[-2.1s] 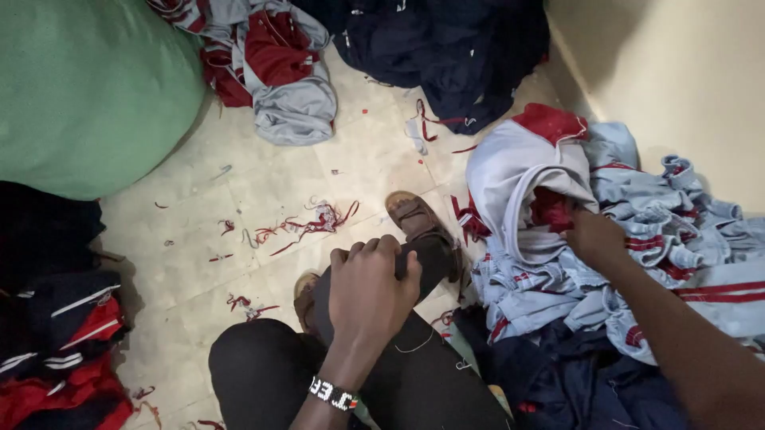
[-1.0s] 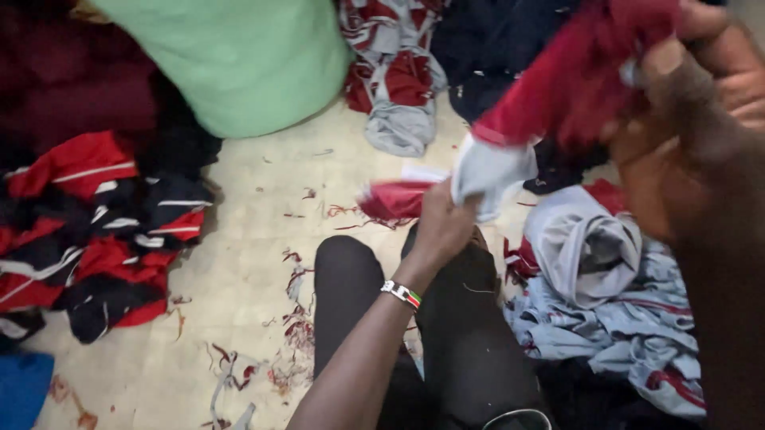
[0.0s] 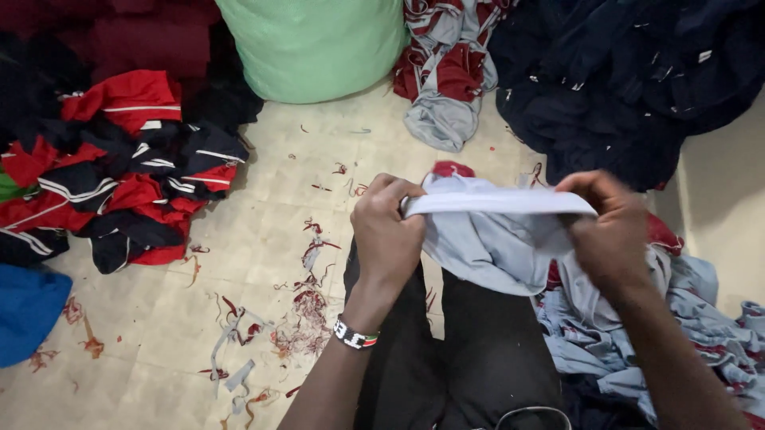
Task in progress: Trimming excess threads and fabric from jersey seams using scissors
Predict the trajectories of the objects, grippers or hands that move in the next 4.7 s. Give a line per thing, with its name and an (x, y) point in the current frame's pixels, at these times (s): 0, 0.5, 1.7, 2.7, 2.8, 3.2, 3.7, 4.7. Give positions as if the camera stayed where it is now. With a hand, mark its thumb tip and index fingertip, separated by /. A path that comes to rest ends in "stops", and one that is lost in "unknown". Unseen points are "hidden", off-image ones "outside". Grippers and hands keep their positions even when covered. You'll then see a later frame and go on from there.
grey jersey with maroon sleeves: (496, 233) (504, 246) (405, 262) (411, 268) (411, 268) (418, 265) (413, 264) (405, 265)
large metal tailor's scissors: (526, 420) (526, 420) (439, 425) (474, 337) (411, 337) (409, 336) (403, 334) (456, 364)
left hand: (408, 213)/(422, 195) (393, 251)/(407, 238) (353, 289)/(348, 271) (303, 285)/(309, 287) (288, 299)/(290, 308) (373, 277)/(372, 272) (365, 283)/(360, 283) (347, 297)/(349, 295)
right hand: (562, 211)/(557, 194) (643, 208)/(631, 186) (569, 410)/(531, 396) outside/(554, 408) (524, 418)/(515, 401) (523, 383)/(509, 398) (510, 380)/(505, 397) (559, 419)/outside

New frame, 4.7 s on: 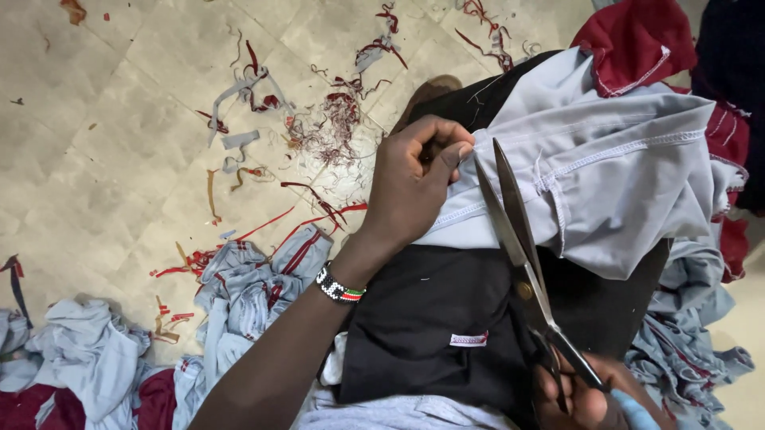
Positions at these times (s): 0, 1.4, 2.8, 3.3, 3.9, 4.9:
grey jersey with maroon sleeves: (592, 161) hidden (606, 158) (599, 145) stops
large metal tailor's scissors: (527, 290) hidden (589, 283) (562, 328) (549, 318) (558, 277)
left hand: (465, 151)/(470, 150) (367, 24)/outside (525, 184)/(526, 179) (498, 182)/(499, 182) (490, 178)/(491, 176) (491, 144)/(491, 129)

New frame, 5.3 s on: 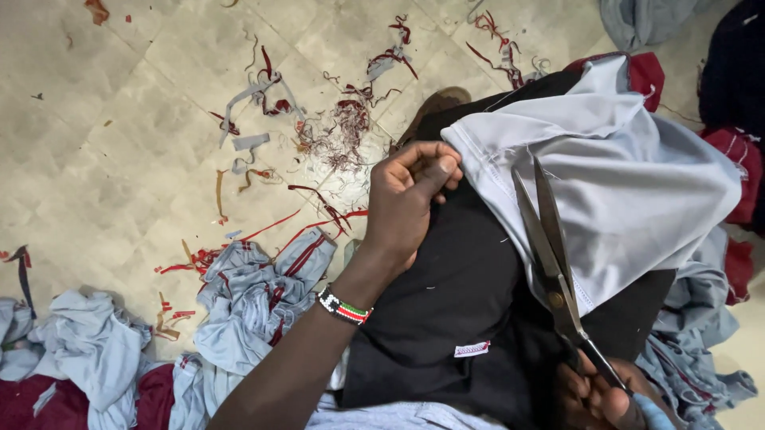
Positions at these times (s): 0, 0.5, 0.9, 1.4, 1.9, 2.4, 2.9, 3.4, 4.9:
grey jersey with maroon sleeves: (598, 173) (598, 175) (595, 178) (595, 179) (591, 180) (586, 180) (590, 184) (593, 182) (593, 191)
large metal tailor's scissors: (558, 299) (563, 317) (529, 311) (517, 310) (527, 318) (494, 294) (547, 296) (560, 289) (546, 317)
left hand: (455, 167)/(462, 159) (465, 167)/(474, 163) (458, 174)/(465, 169) (455, 177)/(460, 171) (423, 161)/(427, 156) (427, 169)/(433, 164) (334, 162)/(320, 129) (462, 183)/(471, 163) (461, 158)/(463, 156)
right hand: (608, 391)/(586, 372) (620, 401)/(578, 383) (599, 410)/(564, 392) (570, 406)/(561, 395) (585, 417)/(569, 413) (555, 394)/(535, 376) (591, 385)/(574, 368) (610, 369)/(577, 358) (591, 397)/(581, 413)

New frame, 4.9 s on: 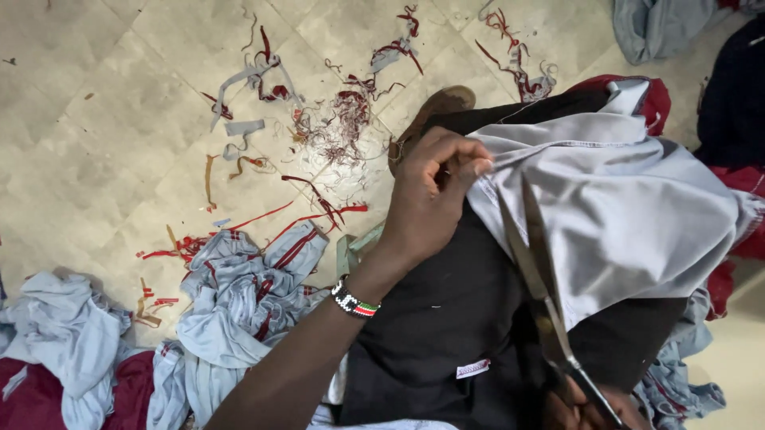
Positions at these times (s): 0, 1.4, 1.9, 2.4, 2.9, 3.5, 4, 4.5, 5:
grey jersey with maroon sleeves: (610, 203) (608, 189) (640, 224) (638, 233) (682, 232) (644, 201) (610, 179) (601, 201) (603, 196)
large metal tailor's scissors: (545, 322) (605, 213) outside outside outside outside (728, 200) (657, 298) (528, 311)
left hand: (486, 168)/(488, 165) (468, 190)/(482, 132) (581, 164)/(598, 151) (631, 235)/(690, 215) (657, 174)/(672, 168) (591, 198)/(627, 190) (492, 158)/(525, 150) (528, 240)/(537, 220) (490, 228)/(497, 228)
right hand: (585, 405)/(573, 420) (555, 279)/(584, 282) (686, 341)/(752, 317) (738, 307)/outside outside outside (608, 280)/(651, 258) (595, 402)/(613, 365) (592, 400)/(567, 383)

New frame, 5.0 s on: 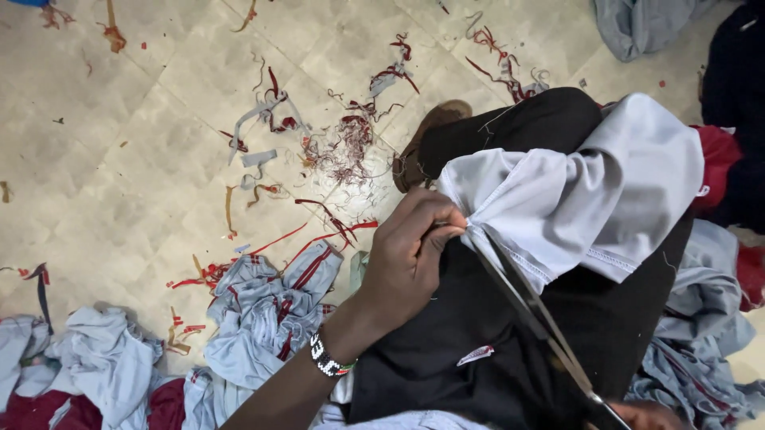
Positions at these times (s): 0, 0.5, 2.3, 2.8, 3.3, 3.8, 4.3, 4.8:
grey jersey with maroon sleeves: (580, 197) (583, 193) (682, 244) (741, 255) outside (662, 135) outside (702, 157)
large metal tailor's scissors: (544, 328) (518, 304) outside outside outside outside outside (741, 346)
left hand: (458, 226)/(463, 225) (467, 240)/(474, 238) (519, 74)/(521, 85) outside outside (521, 135)/(507, 84) (530, 83)/(524, 83) (495, 192)/(521, 169)
right hand: (624, 420)/(596, 403) (566, 391)/(557, 385) (747, 370)/outside outside outside (707, 170)/outside unknown

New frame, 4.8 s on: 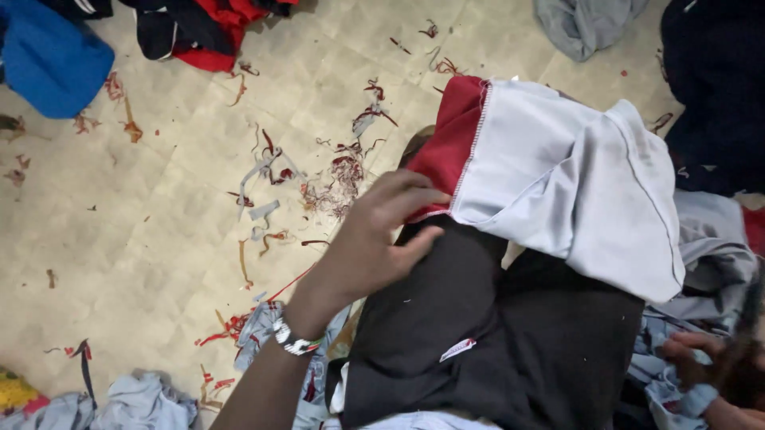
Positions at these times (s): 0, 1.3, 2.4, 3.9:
grey jersey with maroon sleeves: (562, 179) (481, 190) (498, 188) (549, 210)
large metal tailor's scissors: (739, 334) (481, 298) (584, 264) (554, 364)
left hand: (428, 227)/(442, 204) (274, 199)/(271, 190) (410, 173)/(407, 199) (424, 229)/(428, 224)
right hand: (676, 390)/(666, 344) (548, 371)/(545, 371) (609, 341)/(594, 342) outside

